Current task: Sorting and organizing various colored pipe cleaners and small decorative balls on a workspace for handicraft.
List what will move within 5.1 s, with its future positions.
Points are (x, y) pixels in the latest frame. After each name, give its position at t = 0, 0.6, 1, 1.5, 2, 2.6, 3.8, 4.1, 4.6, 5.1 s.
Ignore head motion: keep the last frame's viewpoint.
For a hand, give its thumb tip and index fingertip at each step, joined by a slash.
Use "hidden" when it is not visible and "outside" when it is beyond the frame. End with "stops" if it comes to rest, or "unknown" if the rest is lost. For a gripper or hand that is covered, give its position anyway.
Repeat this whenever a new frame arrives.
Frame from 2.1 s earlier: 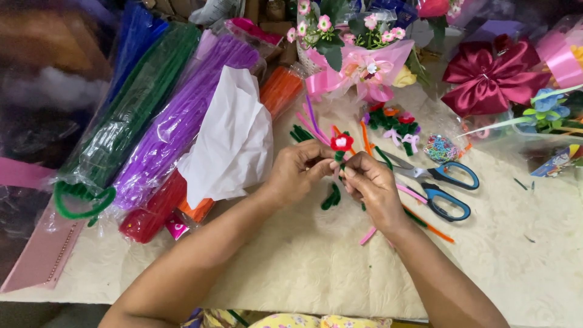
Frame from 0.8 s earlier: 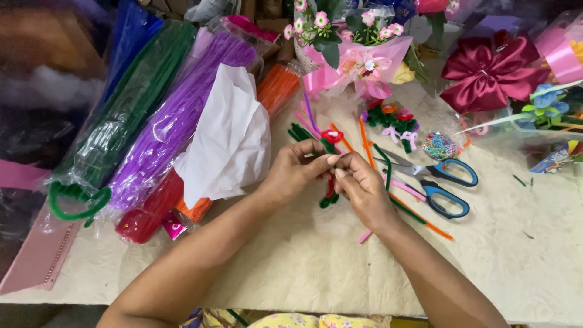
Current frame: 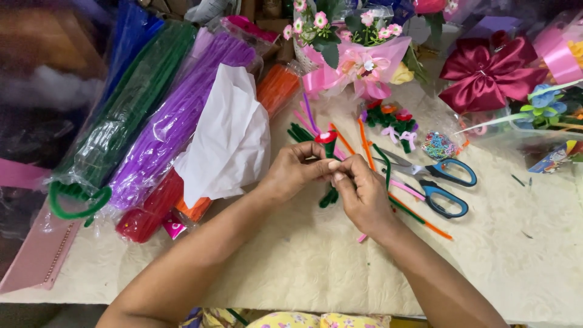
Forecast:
red pipe cleaner flower with green stem: (328, 146) (330, 147) (332, 150) (328, 145) (350, 159) (347, 161) (348, 171) (349, 161) (355, 161) (347, 154)
left hand: (334, 162)/(327, 161) (332, 159)/(328, 156) (339, 166)/(332, 163) (326, 154)/(320, 152) (337, 162)/(334, 160) (336, 163)/(337, 157) (335, 162)/(342, 152) (337, 162)/(340, 148) (338, 165)/(348, 149) (332, 162)/(343, 144)
right hand: (336, 172)/(332, 175) (340, 171)/(336, 174) (339, 171)/(337, 175) (360, 162)/(344, 153) (358, 173)/(346, 173) (359, 166)/(352, 163) (348, 176)/(349, 169) (351, 166)/(343, 169) (360, 165)/(357, 163) (359, 161)/(352, 158)

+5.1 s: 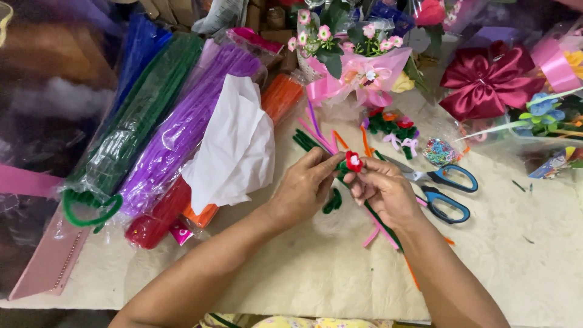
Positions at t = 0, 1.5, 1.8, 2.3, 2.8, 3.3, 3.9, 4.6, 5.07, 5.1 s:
red pipe cleaner flower with green stem: (350, 164) (351, 166) (354, 168) (358, 166) (317, 130) (314, 140) (320, 141) (315, 136) stops
left hand: (335, 172)/(346, 154) (334, 174)/(342, 163) (336, 174)/(347, 162) (337, 179)/(343, 172) (319, 150)/(332, 148) (324, 159)/(326, 162) (323, 162)/(325, 163) (325, 154)/(317, 147) (322, 143)/(325, 151) (321, 141)/(326, 152)
right hand: (361, 171)/(355, 168) (356, 170)/(350, 175) (353, 175)/(352, 181) (359, 166)/(358, 176) (353, 165)/(346, 157) (339, 169)/(342, 177) (347, 162)/(351, 168) stops

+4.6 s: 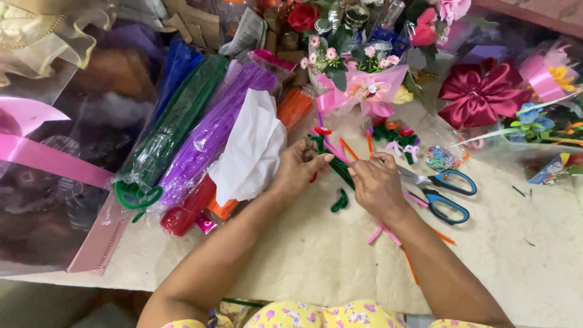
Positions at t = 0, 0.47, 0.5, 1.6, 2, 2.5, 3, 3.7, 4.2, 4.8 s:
red pipe cleaner flower with green stem: (320, 141) (319, 137) (319, 137) (330, 141) (326, 143) (324, 142) (328, 145) (331, 153) stops
left hand: (329, 158)/(321, 152) (326, 147)/(329, 155) (325, 145)/(329, 155) (327, 156)/(329, 139) (325, 157)/(325, 142) (326, 158)/(324, 141) (326, 162)/(327, 140) (324, 170)/(328, 146) (327, 169)/(326, 139) (229, 181)/(231, 152)
right hand: (349, 166)/(352, 172) (350, 165)/(353, 170) (350, 165)/(353, 170) (370, 172)/(374, 176) (387, 174)/(387, 172) (380, 178)/(384, 171) (365, 181)/(364, 177) (362, 188)/(363, 182) (362, 180)/(361, 169) (361, 179)/(360, 172)

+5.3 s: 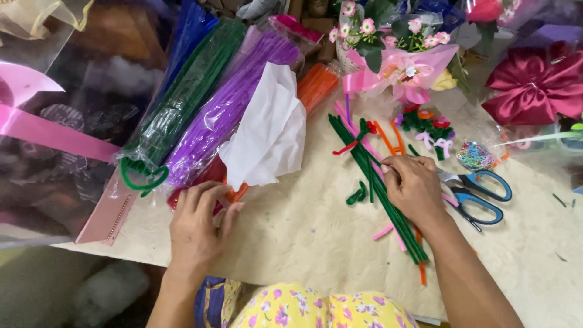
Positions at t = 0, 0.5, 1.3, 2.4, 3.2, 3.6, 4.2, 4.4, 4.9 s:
red pipe cleaner flower with green stem: (362, 135) (362, 135) (372, 131) (386, 177) (377, 181) (374, 184) (379, 190) (384, 169) (398, 138)
left hand: (239, 203)/(226, 186) (245, 202)/(247, 186) (251, 201)/(252, 190) (322, 205)/(332, 186) (371, 186)/(380, 176) (366, 186)/(376, 179) (378, 188)/(383, 180) (368, 188)/(375, 164) (164, 180)/(161, 172)
right hand: (389, 169)/(385, 162) (387, 170)/(384, 163) (361, 155)/(366, 133) (374, 196)/(373, 190) (375, 188)/(377, 190) (371, 191)/(375, 190) (387, 193)/(384, 191) (398, 180)/(391, 180) (403, 164)/(400, 144)

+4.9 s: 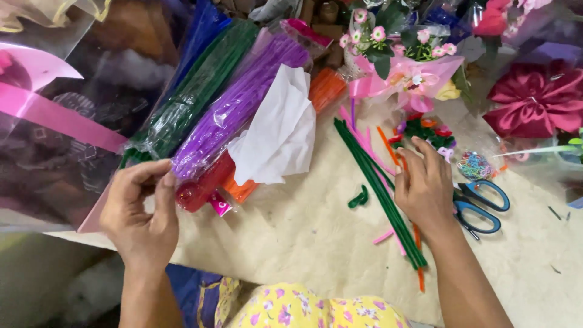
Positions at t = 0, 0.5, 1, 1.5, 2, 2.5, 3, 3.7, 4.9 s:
pack of red pipe cleaners: (211, 178) (211, 178) (226, 176) (235, 161) (258, 132) (375, 170) (410, 196) (435, 176) (546, 164)
left hand: (170, 176)/(167, 167) (188, 205)/(180, 192) (207, 210)/(186, 191) (174, 209)/(189, 203) (169, 272)/(179, 234) (285, 252)/(299, 228) (397, 113)/(404, 84) (418, 127)/(414, 88) (394, 196)/(429, 179)
right hand: (402, 170)/(400, 151) (398, 183)/(391, 165) (474, 169)/(474, 156) (430, 174)/(425, 161) (359, 181)/(337, 147) (420, 137)/(394, 128) (417, 162)/(414, 142) (483, 112)/(452, 111) outside

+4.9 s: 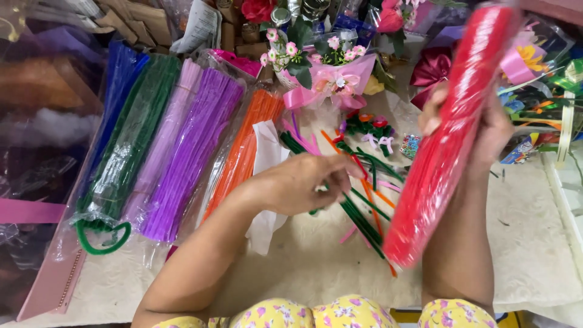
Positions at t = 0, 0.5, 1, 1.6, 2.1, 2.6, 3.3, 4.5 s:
pack of red pipe cleaners: (452, 137) (371, 149) (426, 139) (439, 151) (445, 158) (430, 172) (443, 218) (429, 224)
left hand: (331, 195)/(357, 173) (324, 131)/(332, 104) (325, 133)/(319, 116) (322, 145)/(329, 132) (318, 145)/(319, 139) (326, 155)/(327, 145) (337, 170)/(341, 158) (332, 164)/(338, 158)
right hand: (490, 86)/(461, 71) (374, 170)/(365, 119) (380, 148)/(359, 110) (382, 151)/(355, 115) (378, 155)/(350, 122) (378, 167)/(356, 128) (377, 194)/(361, 157) (364, 198)/(358, 172)

